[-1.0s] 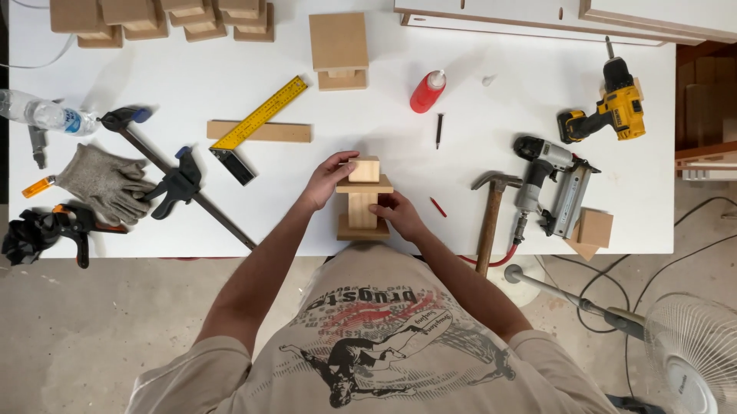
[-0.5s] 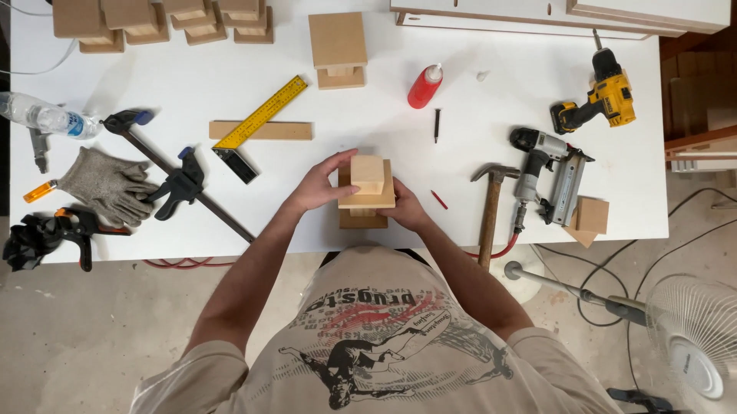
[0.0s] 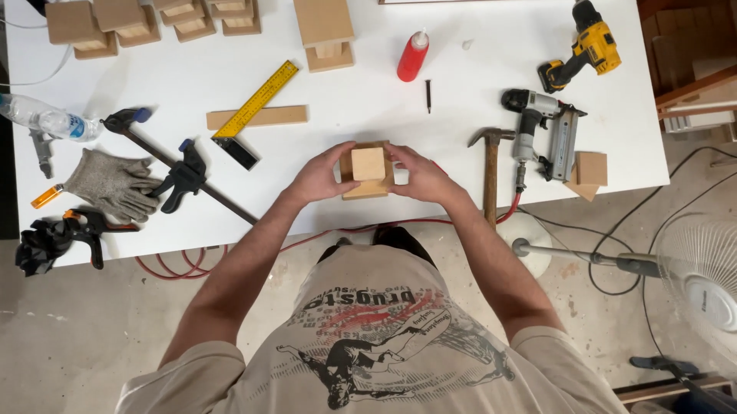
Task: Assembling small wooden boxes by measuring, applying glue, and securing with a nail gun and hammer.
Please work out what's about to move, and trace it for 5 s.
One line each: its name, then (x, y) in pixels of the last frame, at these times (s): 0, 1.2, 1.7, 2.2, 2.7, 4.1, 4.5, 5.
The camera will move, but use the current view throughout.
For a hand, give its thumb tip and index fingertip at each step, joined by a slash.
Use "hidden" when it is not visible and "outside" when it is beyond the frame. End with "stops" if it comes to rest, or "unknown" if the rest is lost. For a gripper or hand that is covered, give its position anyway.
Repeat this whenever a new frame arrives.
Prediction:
stacked wooden block and square plate assembly: (367, 171) (366, 173) (364, 171) (363, 174) (360, 163) (363, 146) (361, 139) (358, 138)
left hand: (357, 186)/(353, 142) (356, 188)/(353, 149) (355, 187)/(352, 148) (355, 187)/(349, 151) (354, 171)/(351, 137) (357, 153)/(348, 143) (355, 141)/(351, 139) (342, 138)/(350, 134)
right hand: (389, 191)/(384, 144) (377, 185)/(379, 144) (378, 184)/(377, 142) (344, 138)/(349, 119) (317, 151)/(329, 126) (367, 158)/(370, 146) (368, 150)/(375, 136) (368, 156)/(376, 140)

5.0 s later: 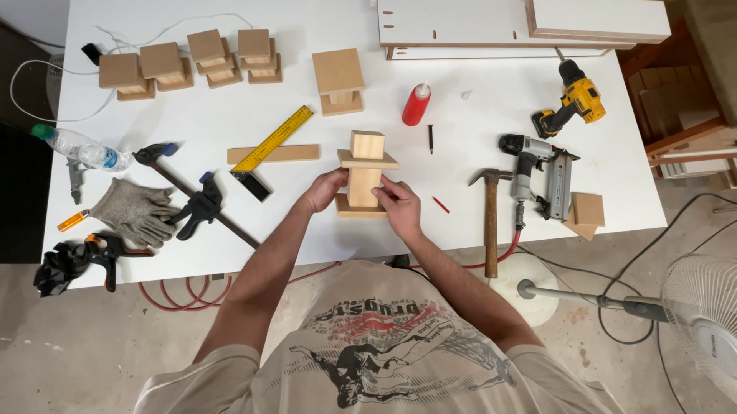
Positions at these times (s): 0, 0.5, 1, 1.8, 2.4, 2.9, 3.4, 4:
stacked wooden block and square plate assembly: (365, 175) (363, 177) (371, 179) (367, 196) stops
left hand: (350, 174)/(358, 171) (351, 175)/(358, 175) (365, 184)/(361, 178) (352, 215)/(354, 208) (367, 210)/(358, 176) (360, 201)/(352, 169) (342, 196)/(337, 171) (347, 192)/(346, 194)
right hand: (374, 192)/(382, 177) (373, 190)/(382, 177) (366, 200)/(389, 177) (370, 217)/(382, 186) (328, 171)/(340, 162) (326, 174)/(340, 157) (398, 149)/(395, 143) (385, 191)/(389, 189)

